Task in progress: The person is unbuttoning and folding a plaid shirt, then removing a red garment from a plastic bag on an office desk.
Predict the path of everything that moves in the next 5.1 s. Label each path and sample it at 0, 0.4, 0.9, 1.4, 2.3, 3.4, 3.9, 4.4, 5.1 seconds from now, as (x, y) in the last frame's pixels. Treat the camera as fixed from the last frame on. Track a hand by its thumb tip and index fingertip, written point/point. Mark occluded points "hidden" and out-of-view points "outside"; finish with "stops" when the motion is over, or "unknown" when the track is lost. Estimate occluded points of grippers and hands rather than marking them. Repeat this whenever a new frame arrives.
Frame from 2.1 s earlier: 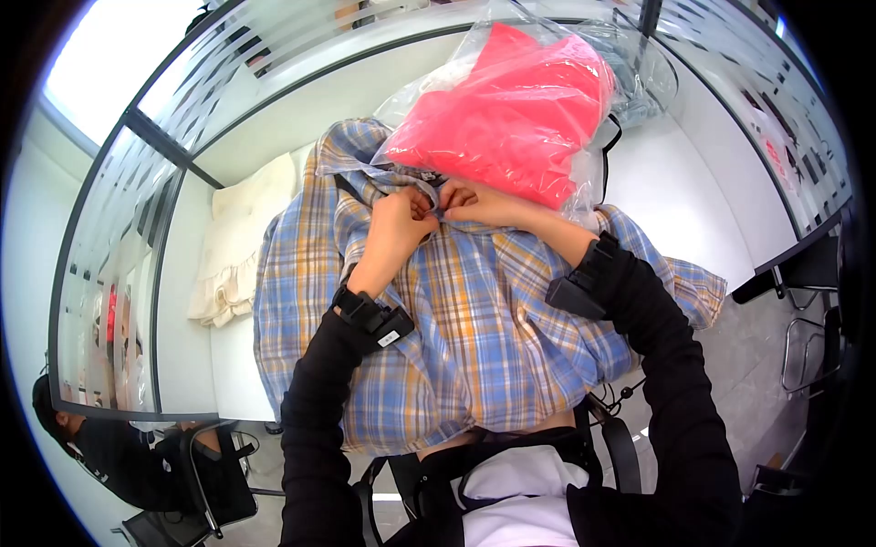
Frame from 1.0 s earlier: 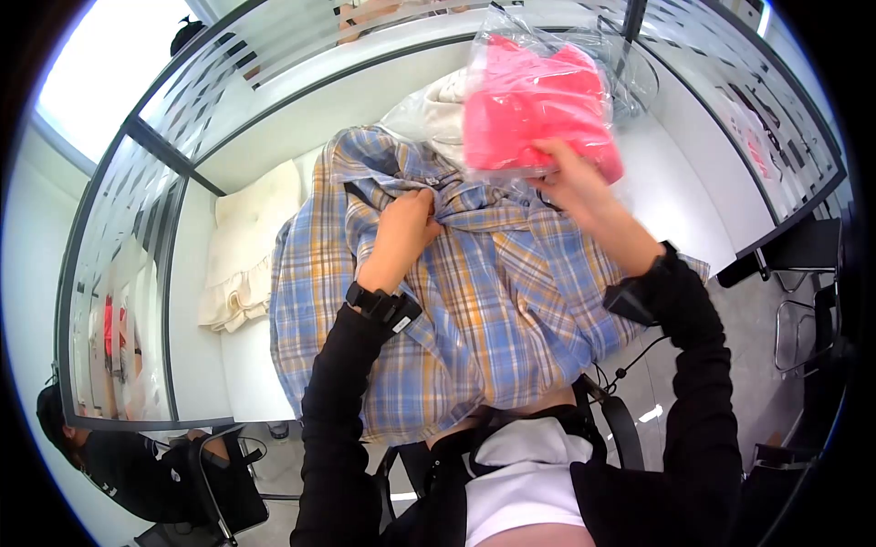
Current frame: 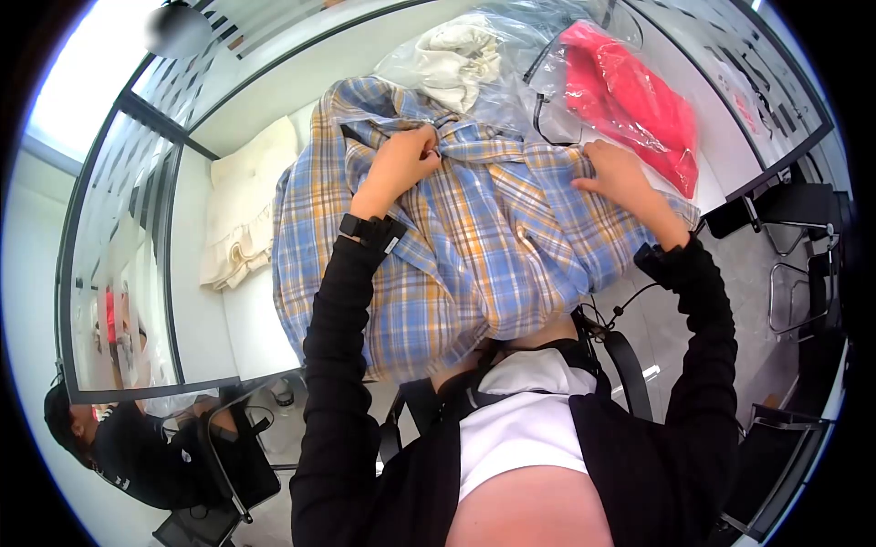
blue and yellow plaid shirt: (458, 232) (477, 211) (473, 211) (445, 206) (453, 216) (448, 204) stops
left hand: (433, 155)/(428, 148) (399, 54)/(393, 45) (408, 82)/(385, 79) (398, 137)/(392, 129) (424, 133)/(414, 141) (430, 146)/(419, 142) (444, 155)/(442, 146) (443, 165)/(434, 150) (436, 150)/(431, 147)
right hand: (580, 173)/(589, 157) (600, 147)/(617, 143) (656, 151)/(662, 147) (460, 109)/(467, 92) (453, 133)/(444, 121) (464, 125)/(468, 119) (446, 157)/(446, 163) (445, 157)/(442, 161) (442, 150)/(442, 152)

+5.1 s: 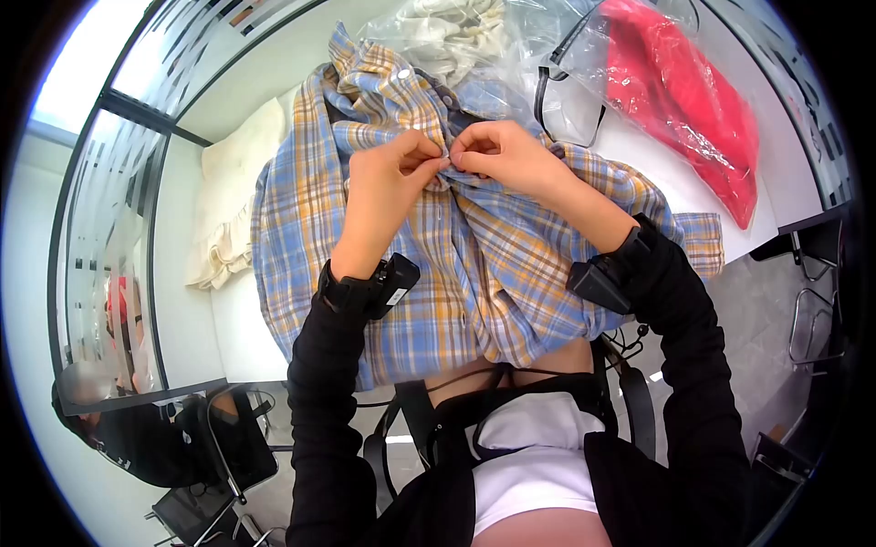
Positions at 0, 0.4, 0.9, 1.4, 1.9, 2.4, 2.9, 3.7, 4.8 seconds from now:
left hand: (443, 162)/(435, 157) (446, 166)/(442, 157) (445, 180)/(435, 165) (434, 170)/(431, 164) (439, 164)/(437, 155) (438, 163)/(432, 152) (439, 162)/(438, 152) (444, 224)/(418, 218) (398, 86)/(382, 82)
right hand: (452, 160)/(453, 162) (442, 169)/(456, 170) (454, 172)/(449, 171) (454, 180)/(433, 131) (459, 168)/(447, 144) (459, 166)/(463, 149) (462, 165)/(456, 142) (567, 253)/(570, 242) (516, 123)/(514, 100)

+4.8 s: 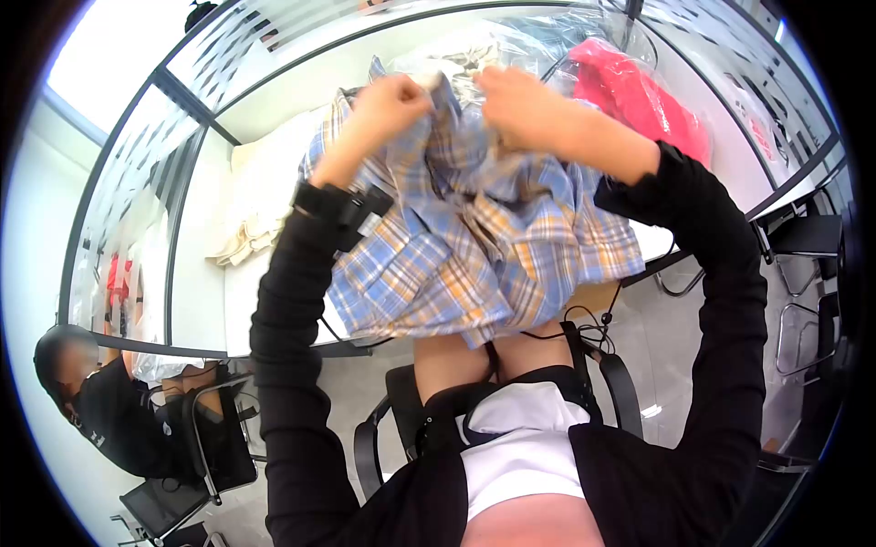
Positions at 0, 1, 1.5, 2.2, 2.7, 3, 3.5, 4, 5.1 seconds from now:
left hand: (427, 105)/(416, 102) (465, 160)/(455, 158) (413, 121)/(398, 117) (451, 139)/(442, 140) (468, 149)/(461, 149) (477, 160)/(468, 160) (472, 162)/(464, 159) (466, 179)/(457, 174) (466, 186)/(458, 176)
right hand: (505, 133)/(504, 118) (573, 176)/(579, 165) (500, 177)/(507, 168) (484, 156)/(471, 163) (484, 205)/(472, 203) (469, 210)/(462, 212) (472, 206)/(476, 207) (473, 180)/(477, 181) (475, 180)/(475, 182)

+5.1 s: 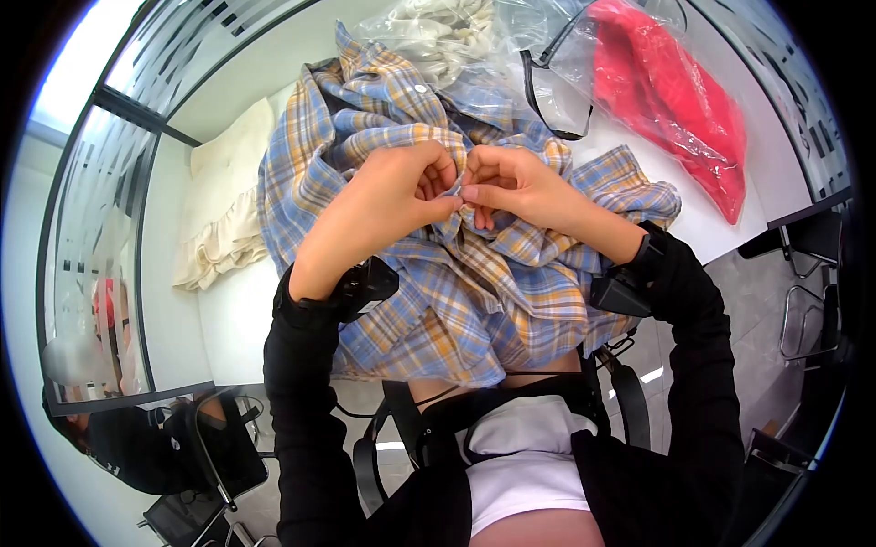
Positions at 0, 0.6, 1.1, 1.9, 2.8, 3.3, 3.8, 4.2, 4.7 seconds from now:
blue and yellow plaid shirt: (449, 243) (448, 239) (450, 242) (456, 236) (451, 240) (455, 238) (459, 234) (451, 233) (449, 176)
left hand: (453, 205)/(440, 189) (457, 182)/(449, 159) (460, 177)/(465, 162) (464, 171)/(460, 153) (458, 187)/(457, 175) (458, 180)/(449, 174) (460, 187)/(460, 175) (403, 166)/(410, 124) (206, 11)/outside
right hand: (465, 193)/(465, 194) (465, 179)/(465, 169) (474, 180)/(454, 130) (481, 176)/(486, 164) (477, 190)/(479, 176) (481, 182)/(487, 167) (479, 182)/(468, 164) (529, 185)/(513, 144) (594, 81)/(587, 47)

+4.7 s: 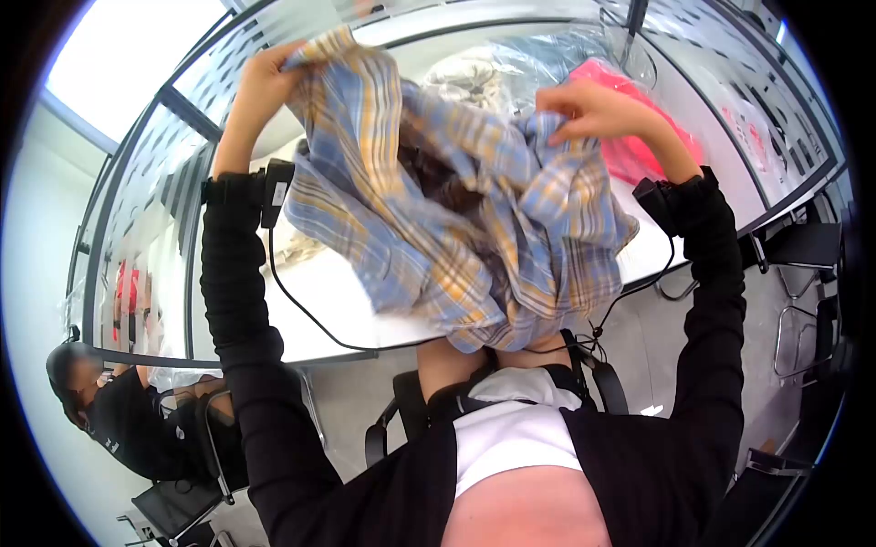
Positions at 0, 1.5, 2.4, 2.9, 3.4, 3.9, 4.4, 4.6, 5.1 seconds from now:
blue and yellow plaid shirt: (465, 198) (476, 227) (470, 238) (476, 227) (482, 211) stops
left hand: (315, 66)/(322, 53) (286, 272)/(305, 272) (419, 279)/(418, 266) (455, 248)/(452, 244) (469, 249)/(469, 245) (476, 246)/(472, 233) (474, 244)/(470, 235) (472, 242)/(470, 234) (471, 248)/(470, 244)
right hand: (555, 140)/(552, 118) (684, 139)/(669, 132) (533, 259)/(532, 249) (506, 246)/(508, 243) (488, 248)/(490, 247) (488, 243)/(489, 244) (489, 242)/(491, 242) (491, 247)/(494, 241) (484, 249)/(487, 241)

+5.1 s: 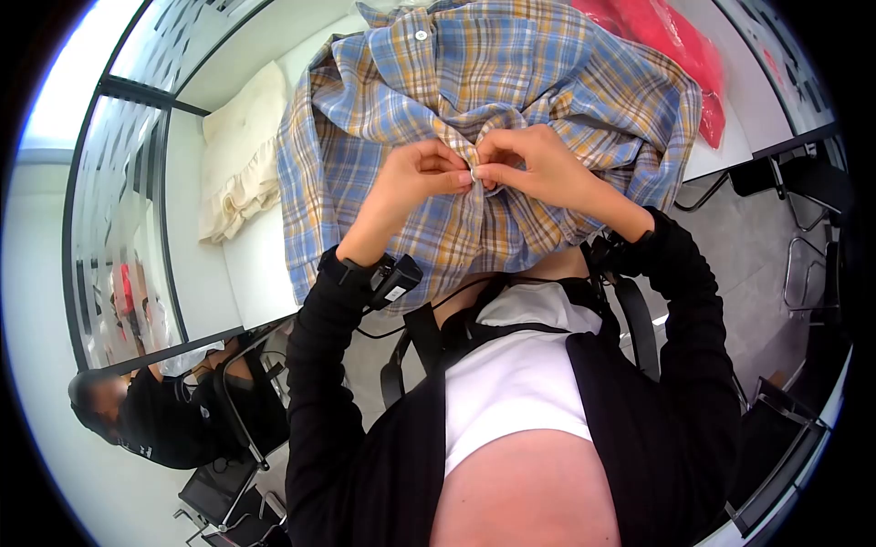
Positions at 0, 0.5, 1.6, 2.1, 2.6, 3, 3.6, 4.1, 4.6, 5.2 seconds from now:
blue and yellow plaid shirt: (476, 130) (475, 138) hidden (492, 109) (507, 122) (478, 115) (476, 120) (478, 121) (478, 115) (492, 119)
left hand: (466, 176)/(464, 170) (461, 193)/(453, 175) unknown
right hand: (483, 176)/(486, 166) (509, 165)/(507, 149) unknown

